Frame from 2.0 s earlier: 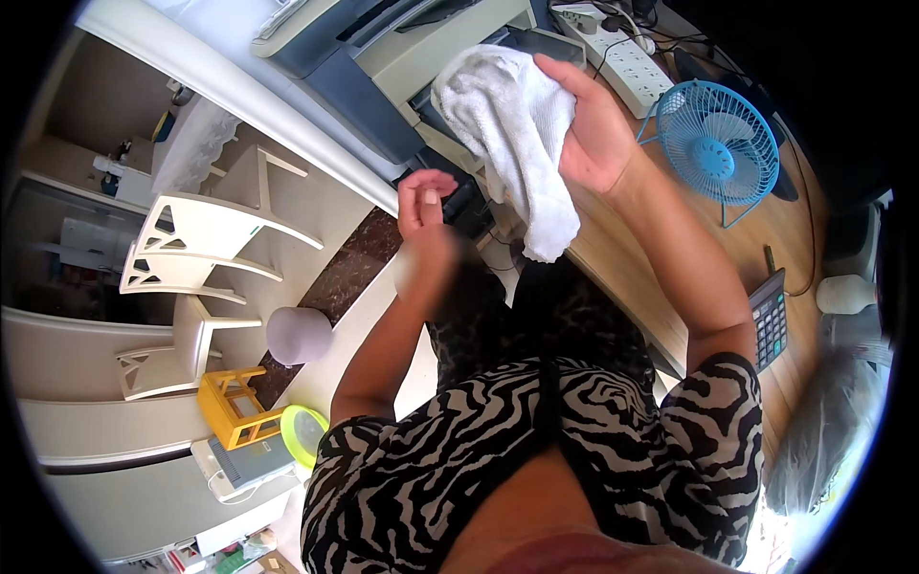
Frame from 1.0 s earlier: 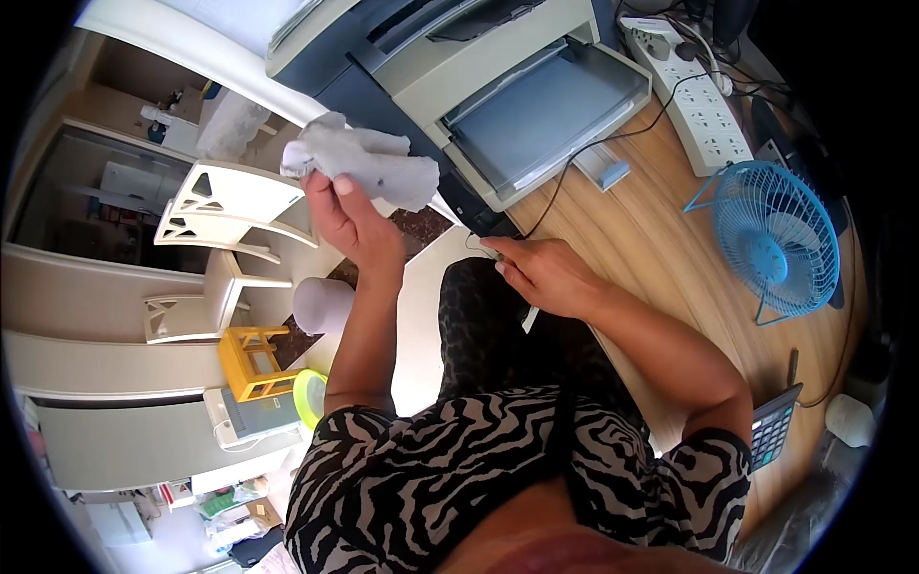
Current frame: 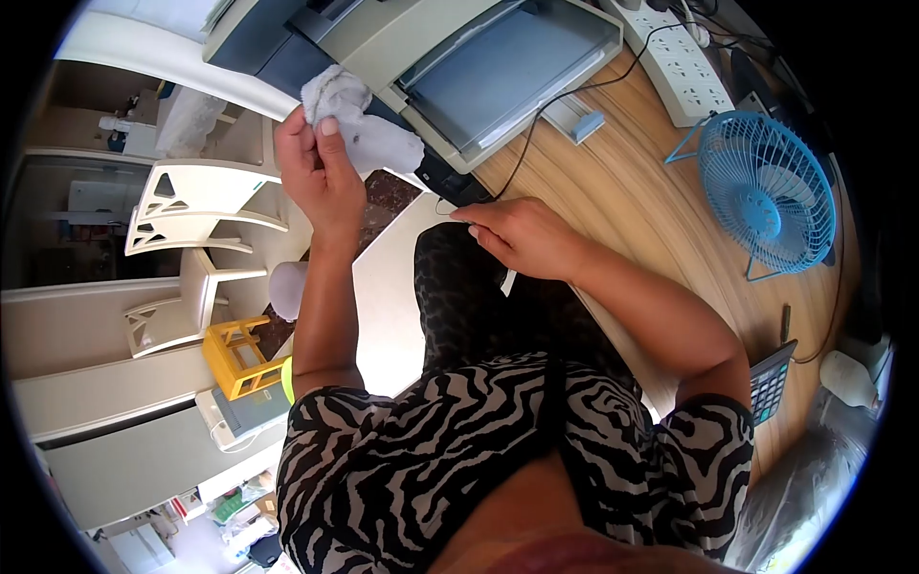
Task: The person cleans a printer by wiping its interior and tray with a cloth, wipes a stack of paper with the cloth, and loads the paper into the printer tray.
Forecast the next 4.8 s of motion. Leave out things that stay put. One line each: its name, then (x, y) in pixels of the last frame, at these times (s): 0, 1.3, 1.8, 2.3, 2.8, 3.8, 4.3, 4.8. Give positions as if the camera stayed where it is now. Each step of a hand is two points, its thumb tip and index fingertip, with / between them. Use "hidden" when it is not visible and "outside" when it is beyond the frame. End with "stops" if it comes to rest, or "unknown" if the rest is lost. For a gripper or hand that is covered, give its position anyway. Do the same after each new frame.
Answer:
white cloth: (359, 126) (465, 110) (518, 62) (542, 73) (567, 76) (438, 158) (456, 148) (460, 152)
left hand: (328, 120)/(310, 102) (485, 64)/(476, 41) (539, 27)/(527, 5) (577, 39)/(574, 12) (612, 43)/(619, 17) (428, 129)/(431, 105) (446, 162)/(451, 133) (449, 176)/(452, 149)

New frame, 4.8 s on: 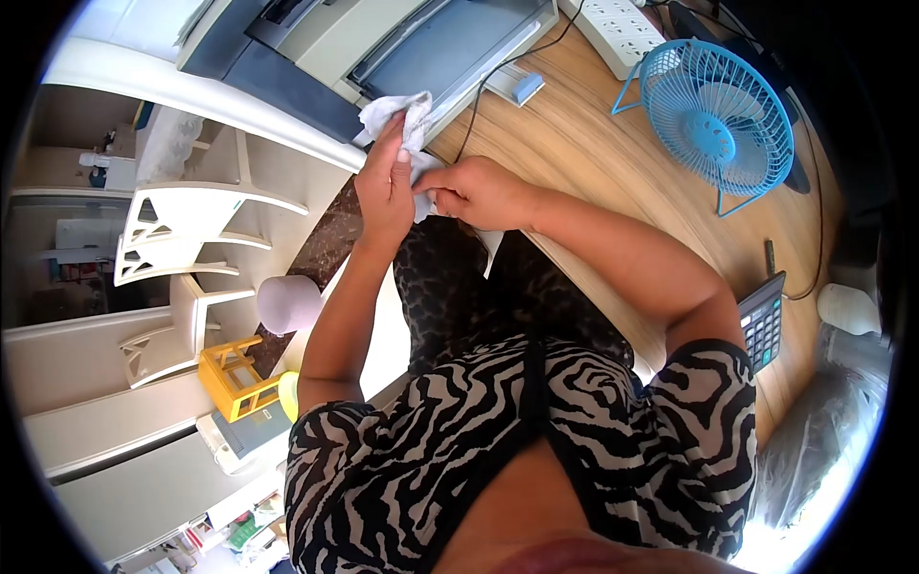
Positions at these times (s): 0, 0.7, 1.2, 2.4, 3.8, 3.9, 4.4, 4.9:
white cloth: (408, 126) (437, 227) (443, 230) (440, 241) (404, 193) (387, 143) (373, 150) (361, 155)
translucent printer tray cover: (452, 50) (452, 50) (452, 50) (452, 50) (452, 48) (446, 52) (421, 45) (419, 31)
left hand: (399, 148)/(400, 125) (418, 163)/(431, 143) (416, 163)/(429, 140) (416, 176)/(438, 155) (375, 114)/(378, 81) (400, 121)/(381, 90) (390, 97)/(368, 87) (377, 82)/(353, 82)
right hand: (439, 194)/(421, 193) (462, 85)/(451, 93) (466, 88)/(461, 91) (472, 82)/(448, 88) (454, 77)/(446, 84) (452, 75)/(443, 81) (441, 62)/(435, 67) (452, 64)/(449, 67)

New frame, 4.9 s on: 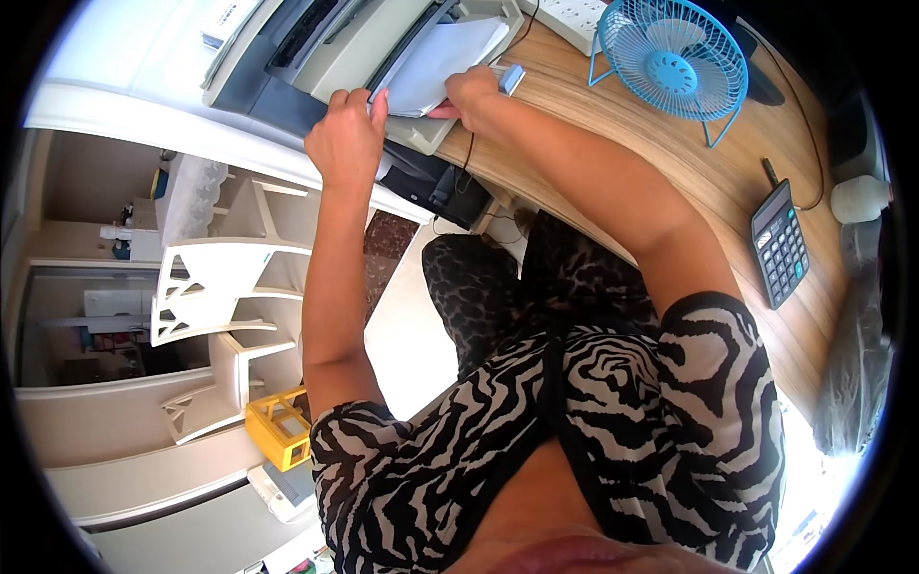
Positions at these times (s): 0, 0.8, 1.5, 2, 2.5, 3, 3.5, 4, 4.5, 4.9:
white cloth: (381, 161) (381, 161) (379, 162) (381, 152) (383, 158) (386, 155) (387, 152) (387, 162) (455, 226) (453, 199)
stack of white paper: (442, 63) (486, 75) (627, 205) (671, 202) (669, 206) (646, 206) (626, 200) (607, 216) (606, 215) (622, 200)
translucent printer tray cover: (409, 46) (408, 53) (406, 58) (414, 53) (408, 63) (428, 47) (416, 58) (382, 101) (416, 58) (416, 58)
left hand: (384, 95)/(364, 100) (385, 95)/(363, 102) (383, 94)/(363, 100) (384, 93)/(364, 98) (384, 94)/(363, 100) (389, 94)/(370, 99) (388, 93)/(370, 96) (387, 102)/(365, 97) (438, 166)/(446, 169) (406, 141)/(432, 131)
right hand: (443, 75)/(441, 79) (524, 97)/(511, 99) (736, 250)/(719, 241) (760, 257)/(751, 250) (761, 251)/(758, 242) (736, 251)/(728, 234) (710, 226)/(721, 231) (594, 230)/(581, 178) (599, 235)/(582, 199) (669, 245)/(686, 182)

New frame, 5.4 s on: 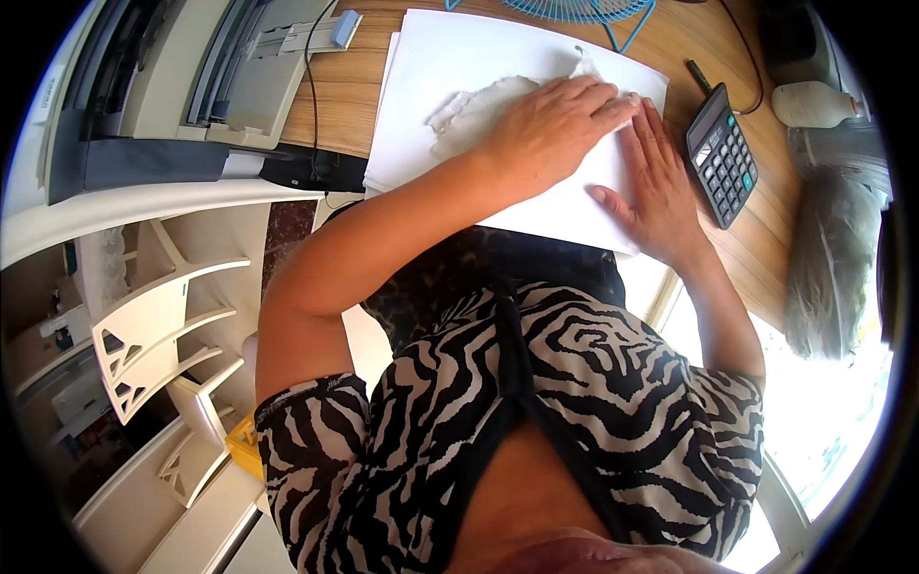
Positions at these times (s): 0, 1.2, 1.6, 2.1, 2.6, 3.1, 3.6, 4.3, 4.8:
white cloth: (477, 115) (362, 70) (444, 160) (644, 161) (568, 63) (568, 145) (589, 108) (562, 47) (422, 12)
left hand: (582, 119)/(621, 93) (346, 38)/(345, 13) (374, 130)/(384, 73) (410, 190)/(408, 139) (455, 208)/(491, 158) (439, 194)/(489, 158) (486, 218)/(481, 150) (394, 140)/(369, 108) (451, 178)/(438, 128)
right hand: (592, 186)/(626, 110) (591, 190)/(625, 109) (510, 338)/(552, 138) (663, 127)/(607, 110) (586, 106)/(579, 68) (604, 184)/(582, 151) (614, 73)/(548, 72) (574, 80)/(571, 50) (454, 45)/(447, 29)

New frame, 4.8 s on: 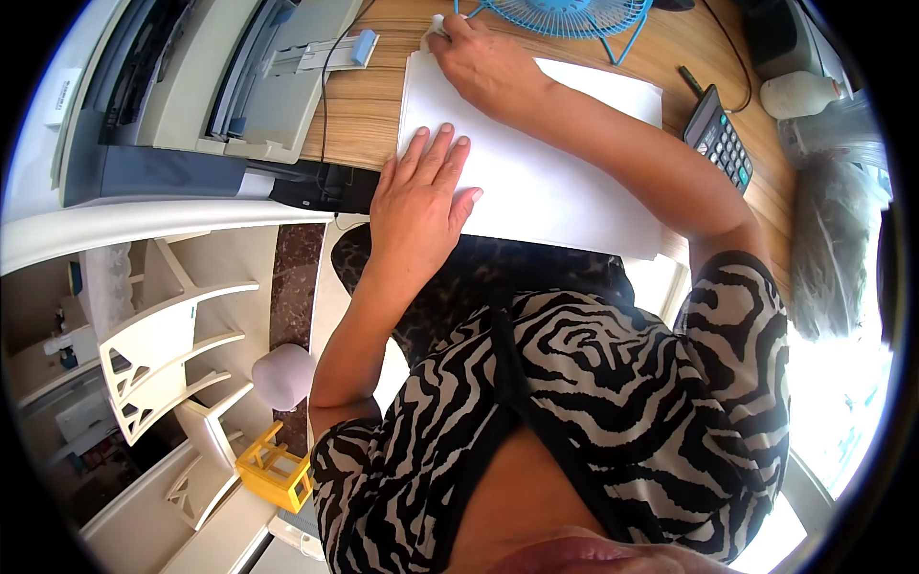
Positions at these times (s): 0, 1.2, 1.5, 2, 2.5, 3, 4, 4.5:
white cloth: (435, 32) (651, 101) (569, 191) (584, 193) (518, 222) (336, 145) (316, 6) (287, 31)
left hand: (470, 188)/(456, 141) (473, 185)/(462, 139) (475, 185)/(463, 138) (475, 185)/(464, 140) (452, 179)/(458, 139) (305, 153)/(319, 119) (324, 10)/(314, 15) (283, 35)/(275, 35)
right hand: (466, 63)/(459, 48) (662, 140)/(641, 103) (612, 208)/(577, 193) (624, 199)/(596, 181) (566, 213)/(520, 196) (393, 148)/(356, 97) (394, 107)/(369, 82) (400, 108)/(384, 91)

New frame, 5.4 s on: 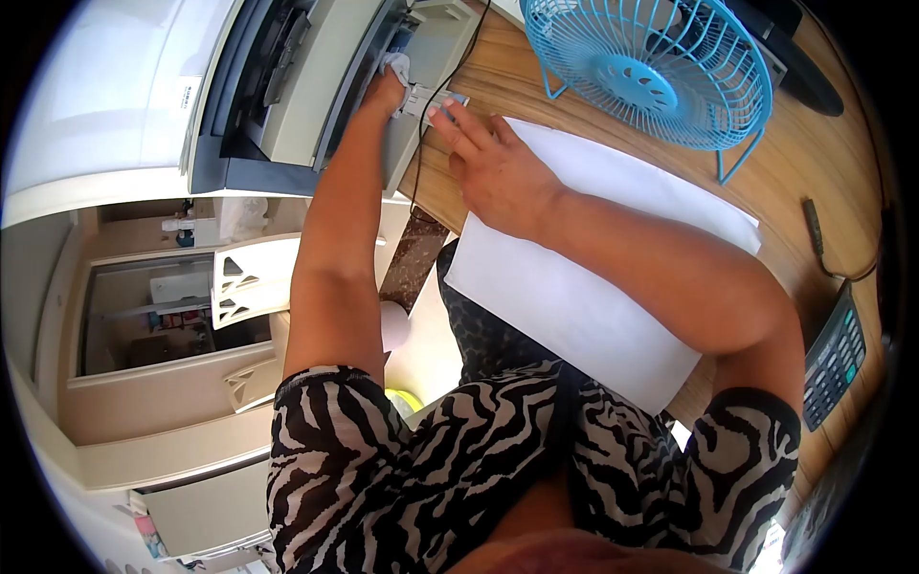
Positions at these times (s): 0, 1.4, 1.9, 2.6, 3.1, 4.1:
white cloth: (398, 66) (416, 176) (409, 164) (425, 138) stops
left hand: (396, 60)/(383, 72) (408, 165)/(390, 181) (399, 122)/(386, 157) (421, 126)/(416, 105) (418, 114)/(424, 93) (418, 112)/(424, 90)
right hand: (476, 181)/(472, 162) (465, 176)/(467, 161) (467, 180)/(467, 163) (473, 148)/(472, 97) (471, 149)/(466, 93) (459, 152)/(464, 84)

